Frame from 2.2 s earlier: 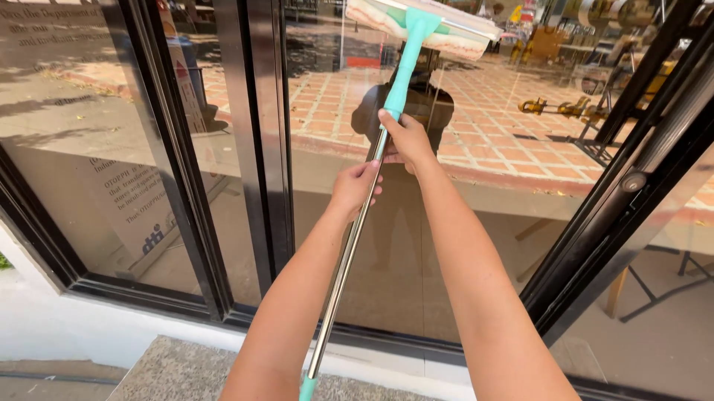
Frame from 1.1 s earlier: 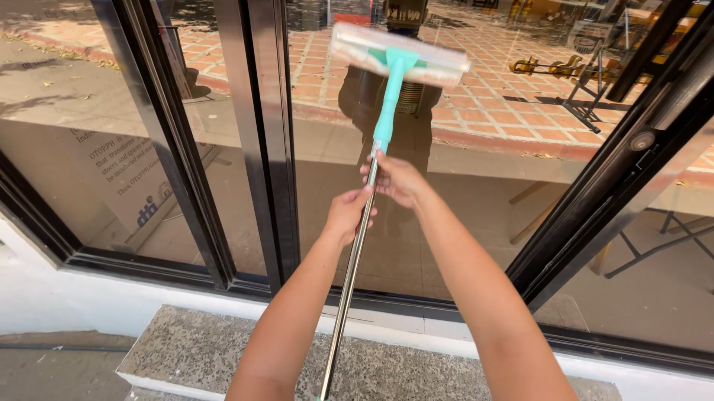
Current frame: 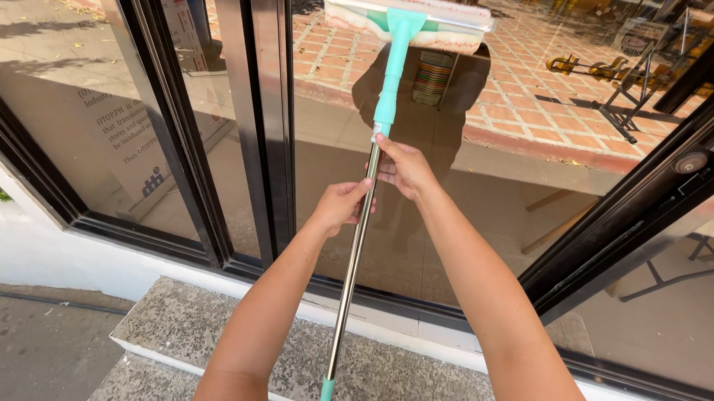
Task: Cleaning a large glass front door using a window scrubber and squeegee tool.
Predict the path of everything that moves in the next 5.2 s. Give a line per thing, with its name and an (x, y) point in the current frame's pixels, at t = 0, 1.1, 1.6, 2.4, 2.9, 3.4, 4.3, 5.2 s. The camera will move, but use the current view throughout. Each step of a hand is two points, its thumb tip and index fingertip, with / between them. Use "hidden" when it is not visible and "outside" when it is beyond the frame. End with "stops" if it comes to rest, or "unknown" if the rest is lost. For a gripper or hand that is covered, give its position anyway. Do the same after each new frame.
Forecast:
teal window scrubber-squeegee with metal pole: (375, 154) (368, 154) (364, 199) (365, 128) (355, 185) (348, 240) (370, 65) (355, 204)
left hand: (369, 180)/(371, 192) (359, 177)/(367, 208) (358, 224)/(364, 250) (362, 150)/(371, 179) (349, 201)/(356, 227) (345, 254)/(350, 276) (365, 83)/(370, 124) (352, 216)/(359, 244)
right hand: (376, 135)/(374, 146) (371, 134)/(371, 145) (366, 185)/(366, 195) (365, 102)/(375, 117) (356, 170)/(361, 179) (346, 229)/(354, 235) (375, 42)/(373, 62) (353, 192)/(354, 205)

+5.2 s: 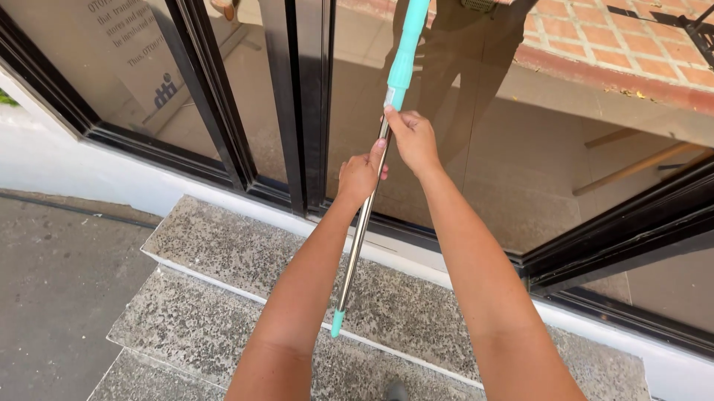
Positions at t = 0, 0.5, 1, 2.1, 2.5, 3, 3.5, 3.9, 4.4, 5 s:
teal window scrubber-squeegee with metal pole: (385, 127) (349, 193) (338, 227) (339, 222) (361, 167) (381, 119) (309, 129) (264, 58) outside (184, 54)
left hand: (381, 141)/(386, 175) (347, 204)/(352, 228) (335, 234)/(342, 258) (336, 236)/(340, 257) (359, 183)/(363, 213) (376, 139)/(383, 176) (304, 147)/(309, 180) (260, 90)/(279, 129) outside/(209, 59) (178, 76)/(198, 118)
right hand: (385, 111)/(384, 128) (348, 182)/(351, 199) (336, 217)/(341, 231) (337, 216)/(343, 232) (361, 153)/(366, 175) (379, 98)/(383, 127) (306, 112)/(310, 134) (256, 40)/(272, 71) outside (171, 31)/(196, 69)

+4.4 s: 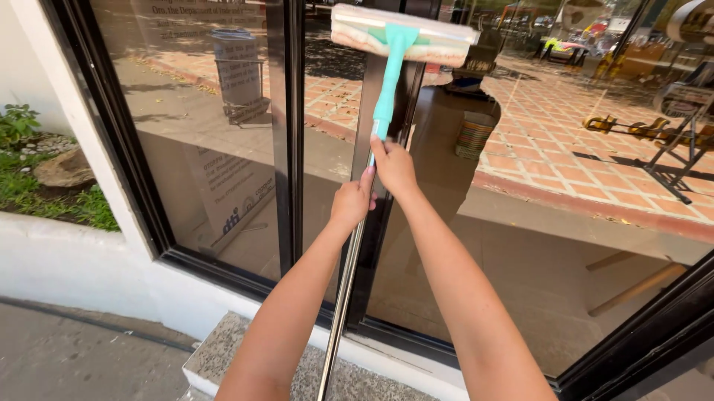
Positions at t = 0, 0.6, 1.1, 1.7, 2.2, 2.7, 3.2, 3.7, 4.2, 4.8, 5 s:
teal window scrubber-squeegee with metal pole: (374, 154) (349, 197) (303, 112) (278, 70) (298, 119) (302, 181) (299, 142) (298, 148) (297, 206) (296, 183) (293, 160)
left hand: (371, 170)/(377, 202) (344, 210)/(345, 237) (299, 127)/(310, 158) (277, 81)/(287, 112) (299, 129)/(305, 156) (304, 191)/(302, 214) (299, 153)/(300, 179) (299, 164)/(299, 188) (297, 219)/(294, 235) (297, 196)/(296, 215) (292, 172)/(293, 192)
right hand: (370, 139)/(375, 161) (349, 185)/(353, 206) (298, 96)/(312, 122) (275, 48)/(287, 77) (295, 103)/(305, 125) (299, 171)/(306, 187) (296, 128)/(304, 151) (294, 133)/(306, 163) (295, 195)/(304, 220) (293, 169)/(303, 195) (290, 144)/(301, 172)

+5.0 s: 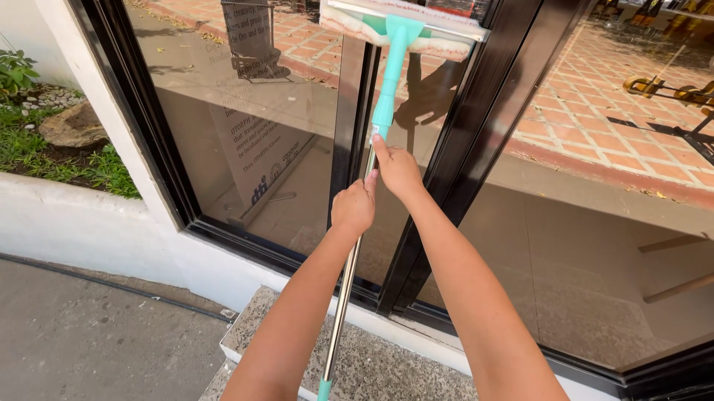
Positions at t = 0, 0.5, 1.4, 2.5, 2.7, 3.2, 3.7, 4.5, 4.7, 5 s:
teal window scrubber-squeegee with metal pole: (373, 155) (358, 210) (344, 252) (342, 253) (336, 274) (338, 297) (353, 247) (341, 251) (337, 265) (345, 267)
left hand: (375, 172)/(366, 193) (362, 225)/(349, 237) (347, 265)/(341, 279) (345, 266)/(338, 280) (338, 287)/(333, 301) (336, 311)/(339, 328) (348, 263)/(342, 277) (333, 259)/(332, 277) (330, 272)/(329, 291) (338, 275)/(335, 295)
right hand: (375, 137)/(378, 169) (359, 196)/(368, 225) (345, 240)/(349, 263) (341, 241)/(350, 267) (335, 264)/(342, 287) (336, 284)/(342, 307) (354, 234)/(357, 261) (341, 237)/(346, 265) (336, 252)/(340, 276) (347, 254)/(348, 277)

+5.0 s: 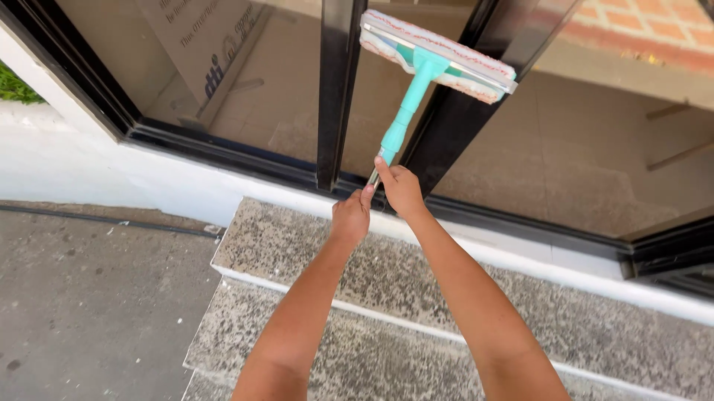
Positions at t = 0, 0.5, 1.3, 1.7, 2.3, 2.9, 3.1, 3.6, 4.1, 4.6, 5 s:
teal window scrubber-squeegee with metal pole: (376, 175) (433, 145) (390, 199) (407, 177) (375, 225) (384, 222) (397, 200) (458, 102) outside outside outside
left hand: (371, 186)/(367, 209) (433, 158)/(428, 189) (388, 207)/(375, 226) (405, 192)/(395, 208) (370, 234)/(361, 251) (379, 232)/(373, 248) (393, 212)/(388, 233) (453, 118)/(434, 149) outside outside outside
right hand: (380, 159)/(380, 186) (435, 122)/(427, 147) (394, 179)/(392, 209) (411, 160)/(400, 184) (378, 209)/(373, 230) (387, 205)/(382, 226) (401, 180)/(397, 203) (467, 63)/(452, 121) outside unknown

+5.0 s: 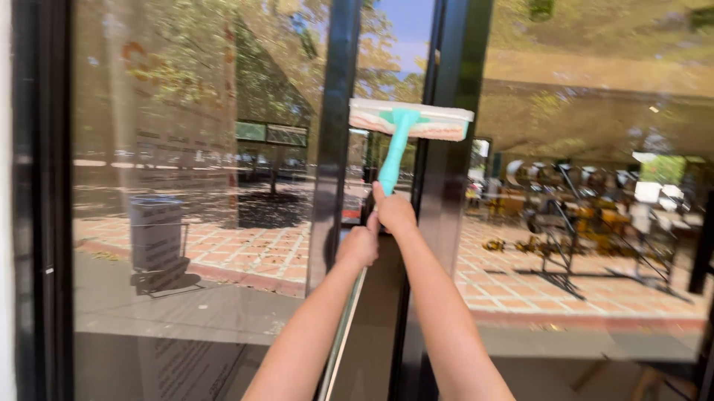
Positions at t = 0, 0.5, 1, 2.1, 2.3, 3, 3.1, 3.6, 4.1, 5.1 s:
teal window scrubber-squeegee with metal pole: (378, 205) (366, 222) (366, 276) (274, 196) (275, 187) (279, 148) (279, 153) (266, 228) (245, 304) (243, 225)
left hand: (373, 212)/(378, 255) (361, 229)/(354, 258) (360, 286)/(363, 324) (277, 213)/(283, 228) (274, 200)/(282, 217) (275, 147)/(276, 159) (274, 153)/(275, 167) (262, 230)/(261, 241) (244, 307)/(241, 322) (242, 225)/(241, 239)
right hand: (372, 183)/(383, 212) (362, 200)/(367, 237) (363, 256)/(370, 284) (260, 174)/(283, 187) (265, 165)/(285, 180) (278, 132)/(282, 151) (279, 139)/(282, 157) (262, 216)/(266, 233) (239, 292)/(246, 304) (241, 208)/(247, 231)

